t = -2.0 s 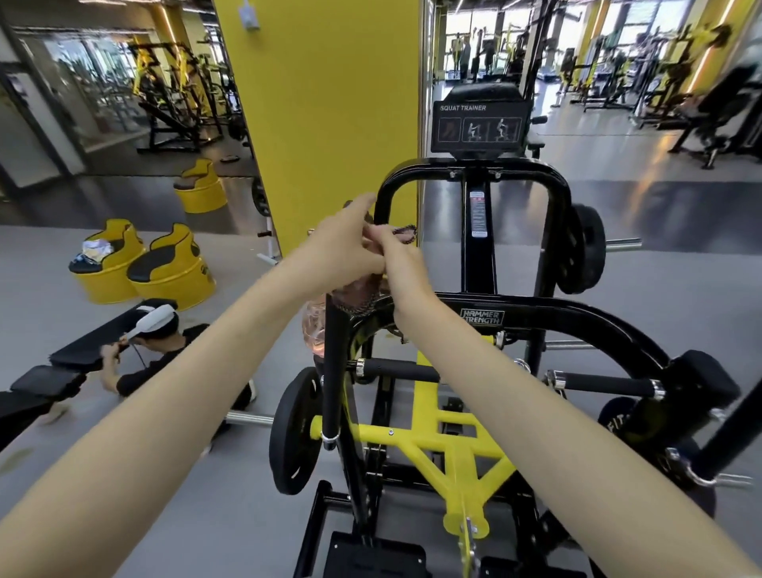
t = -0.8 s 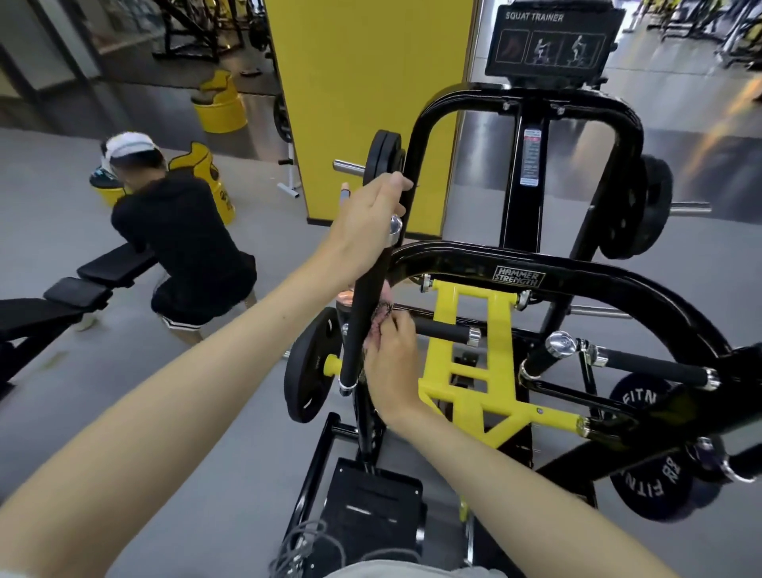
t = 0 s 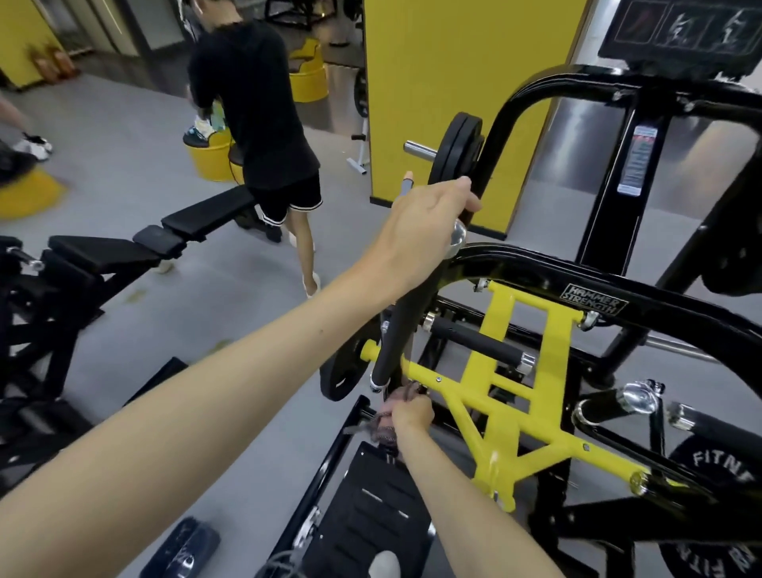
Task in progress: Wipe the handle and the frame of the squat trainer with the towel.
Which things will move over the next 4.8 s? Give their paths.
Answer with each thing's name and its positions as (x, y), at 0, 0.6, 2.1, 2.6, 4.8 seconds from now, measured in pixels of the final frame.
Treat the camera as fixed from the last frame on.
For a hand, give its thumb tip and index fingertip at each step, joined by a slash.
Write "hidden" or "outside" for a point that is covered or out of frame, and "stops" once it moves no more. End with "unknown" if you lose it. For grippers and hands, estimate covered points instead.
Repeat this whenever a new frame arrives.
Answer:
pink towel: (388, 415) (389, 371) (343, 355) hidden (376, 397)
left hand: (456, 180)/(480, 216) (456, 184)/(487, 215) (348, 360)/(342, 343) (372, 364)/(386, 368) (372, 401)/(393, 389)
right hand: (394, 395)/(390, 404) (417, 339)/(405, 339) (361, 343)/(410, 297) (377, 350)/(378, 350) (373, 345)/(381, 346)

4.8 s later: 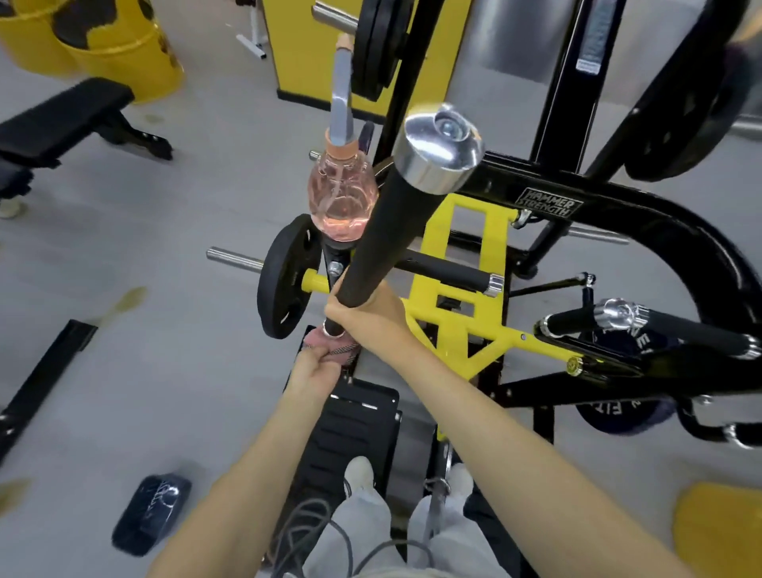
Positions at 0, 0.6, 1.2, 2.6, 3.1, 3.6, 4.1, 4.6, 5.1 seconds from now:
pink towel: (332, 347) (352, 351) (372, 355) (355, 336) (393, 340) (401, 351) (374, 399) (474, 429) (494, 441)
pink translucent spray bottle: (342, 185) (342, 185) (342, 185) (342, 185) (322, 199) (304, 213) (307, 413) (477, 412) (480, 399)
left hand: (328, 352)/(350, 335) (316, 335)/(335, 338) (369, 389)/(382, 359) (289, 323)/(302, 307) unknown
right hand: (323, 301)/(333, 299) (328, 317)/(346, 286) (350, 356)/(352, 360) (362, 335)/(349, 333) (400, 340)/(398, 332) (402, 348)/(401, 340) (367, 384)/(367, 387) (438, 376)/(437, 397) (466, 393)/(475, 417)

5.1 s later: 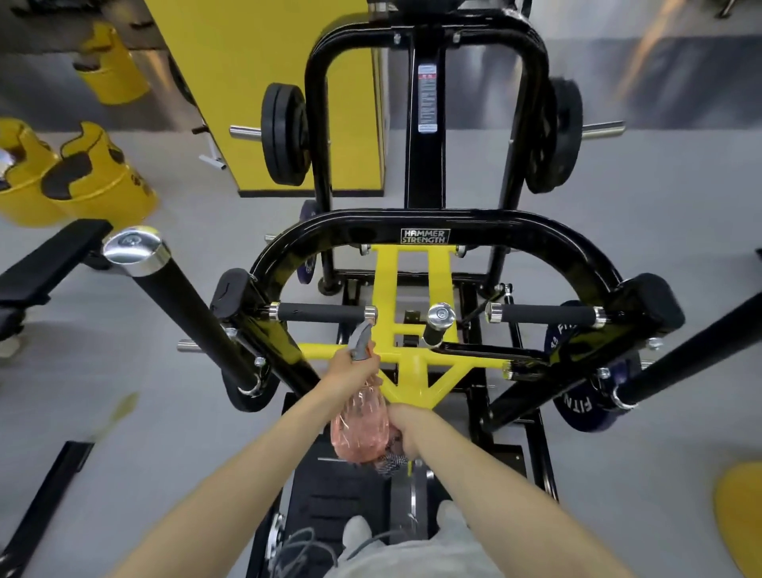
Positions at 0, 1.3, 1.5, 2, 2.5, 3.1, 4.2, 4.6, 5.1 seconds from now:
pink towel: (392, 453) (319, 398) (321, 384) (342, 372) (344, 378) (348, 382) (324, 313) (338, 318) (355, 309)
pink translucent spray bottle: (360, 415) (297, 336) (267, 265) (224, 262) (218, 267) (212, 268) stops
left hand: (376, 366)/(379, 357) (288, 284)/(277, 271) (261, 222)/(244, 202) (198, 222)/(153, 209) (206, 229)/(181, 244) (196, 232)/(133, 252) (326, 307)/(335, 299) (385, 330)/(376, 318) (374, 332)/(367, 329)
right hand: (364, 415)/(369, 434) (319, 379)/(318, 388) (319, 357)/(316, 372) (342, 360)/(340, 363) (341, 362)/(343, 365) (345, 369)/(343, 370) (369, 342)/(371, 330) (388, 353)/(385, 348) (391, 356)/(384, 365)

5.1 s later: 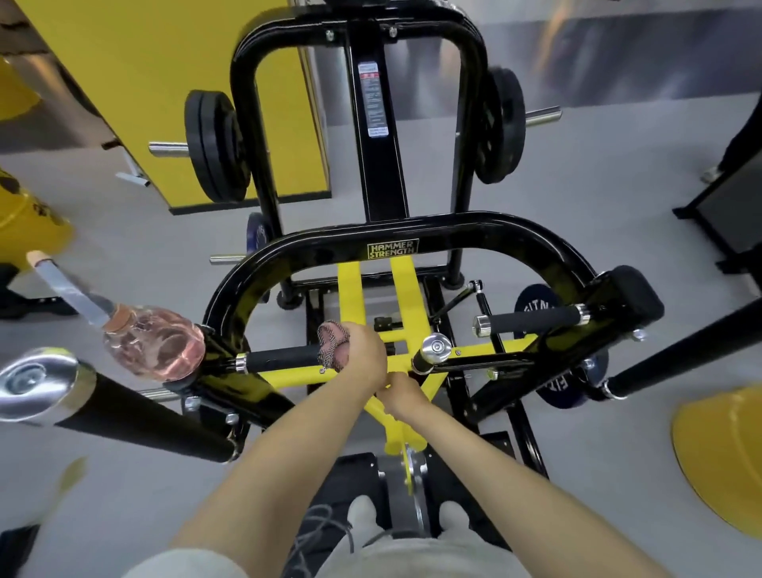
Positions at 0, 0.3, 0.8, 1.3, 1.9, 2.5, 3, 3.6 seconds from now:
pink towel: (333, 344) (338, 345) (318, 350) (319, 343) (316, 345) (253, 353) (354, 367) hidden
left hand: (359, 367)/(350, 363) (359, 371)/(354, 365) (349, 372)/(352, 354) (354, 374)/(356, 350) (359, 388)/(350, 348) (276, 412)/(261, 369) (348, 371)/(354, 342) (282, 365)/(287, 341)
right hand: (381, 390)/(375, 400) (383, 399)/(373, 405) (369, 386)/(361, 395) (365, 359)/(359, 349) (357, 354)/(347, 347) (353, 353)/(354, 350) (362, 347)/(356, 354) (348, 359)/(357, 349)

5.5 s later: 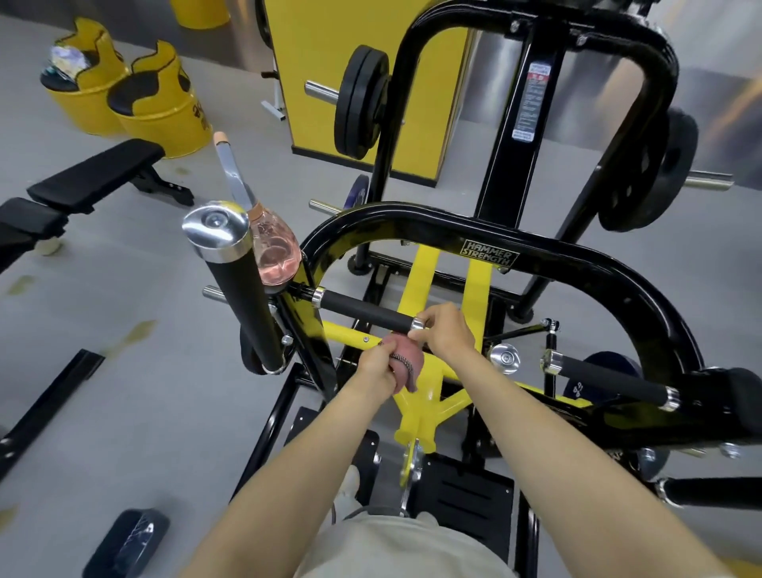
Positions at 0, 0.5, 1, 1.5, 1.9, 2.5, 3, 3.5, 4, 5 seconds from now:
pink towel: (404, 359) (369, 342) (338, 326) (389, 333) (432, 373) (410, 358) (417, 287) (391, 322) (360, 358) (298, 298)
right hand: (405, 334)/(416, 323) (407, 334)/(420, 318) (407, 334)/(419, 320) (407, 332)/(419, 316) (413, 334)/(418, 325) (405, 332)/(419, 317) (430, 344)/(421, 345) (437, 372)/(425, 372) (423, 336)/(417, 310) (367, 320)/(350, 296)

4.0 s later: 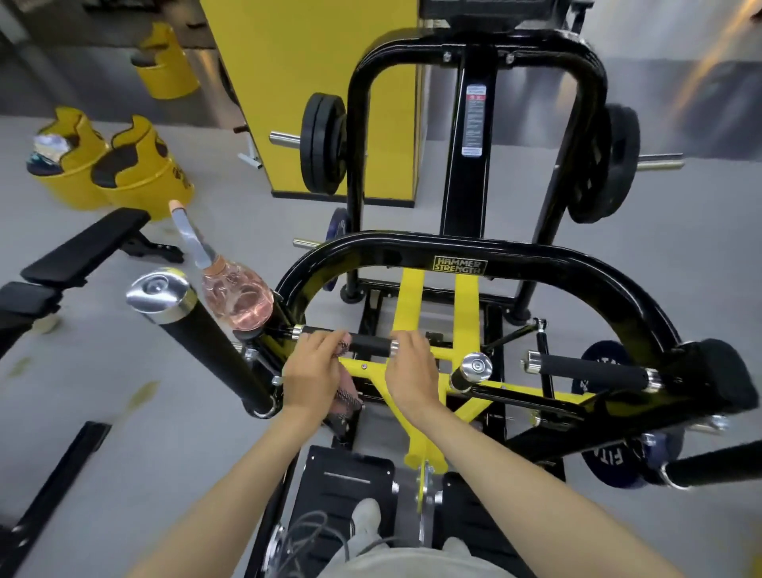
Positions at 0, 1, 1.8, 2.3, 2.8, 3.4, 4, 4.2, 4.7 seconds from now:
pink towel: (342, 387) (277, 339) (311, 337) (309, 334) (321, 380) (345, 416) (266, 459) (167, 436) (160, 320)
left hand: (327, 357)/(342, 337) (307, 333)/(310, 321) (297, 343)/(305, 329) (297, 340)/(304, 328) (301, 372)/(314, 371) (331, 404)/(326, 387) (260, 442)/(275, 427) (161, 417)/(175, 407) (129, 290)/(141, 287)
right hand: (401, 356)/(392, 332) (349, 348)/(329, 327) (349, 344)/(331, 325) (350, 347)/(330, 326) (345, 356)/(332, 329) (341, 434)/(345, 425) (298, 353)/(318, 379) (266, 311)/(286, 286) (191, 301)/(231, 228)

